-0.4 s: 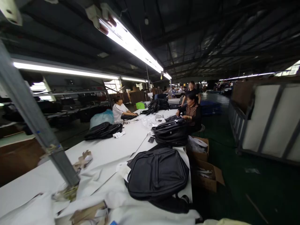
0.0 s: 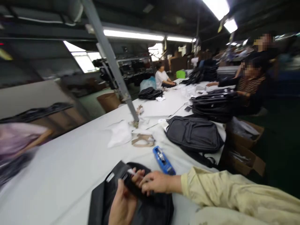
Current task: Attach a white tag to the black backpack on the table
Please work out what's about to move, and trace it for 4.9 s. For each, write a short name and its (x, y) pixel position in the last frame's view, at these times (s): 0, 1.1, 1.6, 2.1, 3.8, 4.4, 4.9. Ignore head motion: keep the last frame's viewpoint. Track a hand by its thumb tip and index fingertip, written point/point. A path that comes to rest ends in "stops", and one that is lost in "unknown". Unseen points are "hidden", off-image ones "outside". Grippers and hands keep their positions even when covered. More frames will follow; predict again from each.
black backpack: (131, 200) (137, 224) outside (134, 223) (133, 220) stops
white paper tag: (132, 172) (152, 187) (139, 189) hidden hidden (136, 222) (135, 221)
left hand: (125, 174)/(135, 167) (107, 181)/(114, 176) (108, 179)/(117, 175) (127, 210)/(131, 206) (150, 222)/(151, 219) (148, 224)/(145, 216) (147, 220)/(147, 216)
right hand: (141, 196)/(139, 194) (152, 208)/(156, 209) (149, 201)/(147, 197) (148, 196)/(148, 195) (147, 207)/(150, 209) (151, 198)/(151, 200) (129, 214)/(136, 214)

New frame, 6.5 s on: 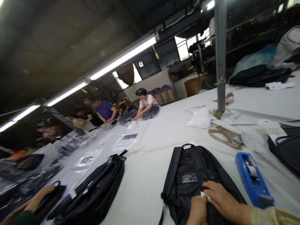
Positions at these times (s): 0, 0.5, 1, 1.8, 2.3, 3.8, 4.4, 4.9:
white paper tag: (205, 196) (207, 189) (207, 189) (208, 191) (208, 190) hidden (211, 187) (214, 185)
right hand: (212, 198)/(202, 193) (267, 176)/(264, 182) (267, 197)/(266, 198) (214, 193)/(219, 197) (210, 191)/(220, 193) unknown

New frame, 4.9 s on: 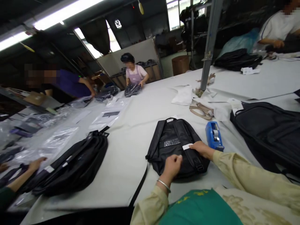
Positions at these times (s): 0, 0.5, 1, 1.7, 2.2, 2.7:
black backpack: (178, 149) (171, 151) (169, 152) (168, 151) stops
left hand: (179, 156)/(179, 159) (148, 147)/(147, 147) (158, 133)/(158, 134) (159, 132)/(157, 134) (156, 128)/(157, 129) (155, 125)/(155, 127)
right hand: (190, 146)/(191, 147) (169, 154)/(167, 155) (152, 152)/(156, 155) (157, 143)/(159, 147) (153, 146)/(157, 140) (156, 154)/(158, 154)

